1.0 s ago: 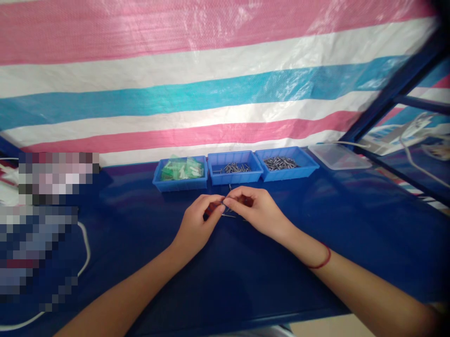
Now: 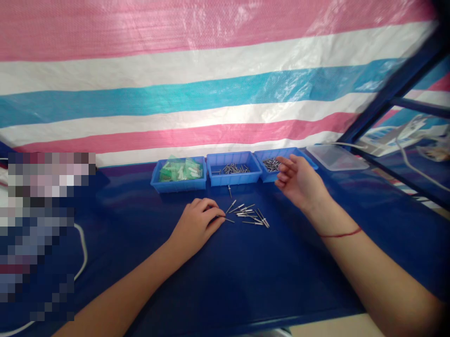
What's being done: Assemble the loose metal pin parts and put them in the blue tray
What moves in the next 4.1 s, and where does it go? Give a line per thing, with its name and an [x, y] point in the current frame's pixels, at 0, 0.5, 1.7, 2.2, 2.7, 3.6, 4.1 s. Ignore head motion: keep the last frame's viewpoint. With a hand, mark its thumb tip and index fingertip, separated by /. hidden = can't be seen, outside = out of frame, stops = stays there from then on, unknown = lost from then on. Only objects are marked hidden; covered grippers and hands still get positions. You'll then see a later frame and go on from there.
metal pin: [228, 220] [222, 201] [235, 174] hidden hidden hidden hidden
metal pin: hidden hidden hidden hidden [229, 211] [223, 204] [246, 165]
left hand: [224, 219]/[226, 217] [218, 207]/[219, 205] [223, 210]/[223, 200] [239, 236]/[246, 220] [222, 214]/[227, 209] [223, 210]/[224, 210] [231, 227]/[228, 214]
right hand: [286, 156]/[279, 159] [226, 212]/[224, 205] [241, 186]/[238, 187] [263, 164]/[255, 168] [241, 188]/[237, 191] [226, 205]/[222, 205] [252, 173]/[249, 177]

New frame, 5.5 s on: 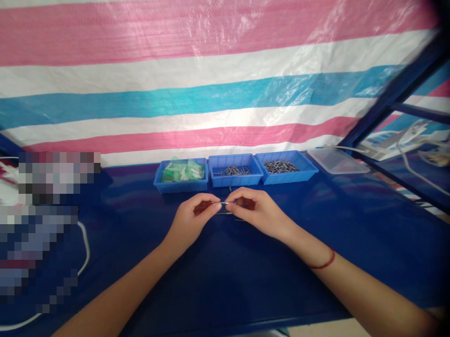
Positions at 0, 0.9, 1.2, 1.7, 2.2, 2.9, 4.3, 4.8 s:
metal pin: hidden [227, 211] [225, 204] [224, 205] [227, 202] hidden hidden hidden
left hand: [220, 206]/[220, 204] [222, 211]/[222, 213] [220, 207]/[223, 201] [220, 206]/[212, 185] [221, 207]/[217, 190] [261, 226]/[269, 215] [241, 194]/[237, 185] [237, 192]/[237, 189]
right hand: [227, 206]/[226, 206] [262, 172]/[263, 166] [229, 209]/[224, 212] [230, 207]/[225, 211] [232, 204]/[230, 206] [284, 159]/[287, 152] [242, 205]/[241, 210] [239, 198]/[237, 197]

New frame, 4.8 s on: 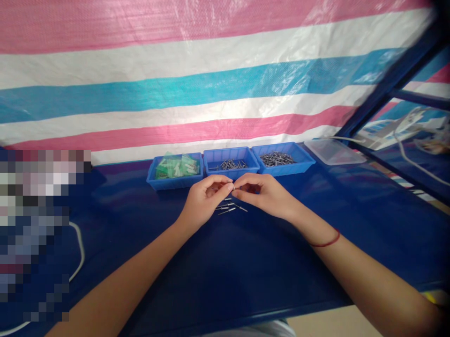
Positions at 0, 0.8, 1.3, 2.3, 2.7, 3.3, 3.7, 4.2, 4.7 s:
metal pin: hidden hidden hidden [231, 182] [232, 185] [269, 161] hidden hidden hidden
metal pin: hidden hidden hidden hidden hidden hidden [226, 202] [230, 191] [232, 185]
left hand: [232, 188]/[232, 185] [229, 190]/[231, 189] [232, 216]/[231, 203] [229, 187]/[226, 186] [235, 193]/[235, 187] [230, 201]/[229, 193] [223, 204]/[224, 204] [228, 191]/[228, 186] [228, 189]/[226, 175]
right hand: [234, 194]/[232, 193] [239, 183]/[238, 188] [288, 150]/[288, 146] [237, 183]/[237, 184] [236, 185]/[234, 185] [267, 158]/[265, 163] [267, 160]/[266, 160] [232, 199]/[230, 201] [236, 189]/[234, 188]

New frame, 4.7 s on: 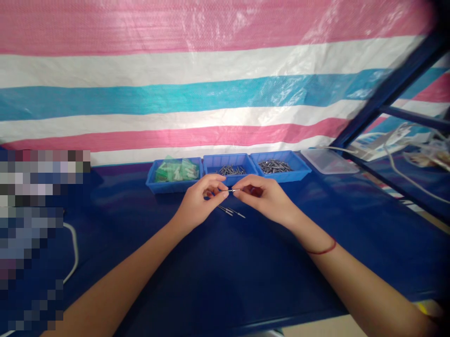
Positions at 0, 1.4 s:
right hand: [235, 194]/[233, 192] [233, 201]/[230, 205]

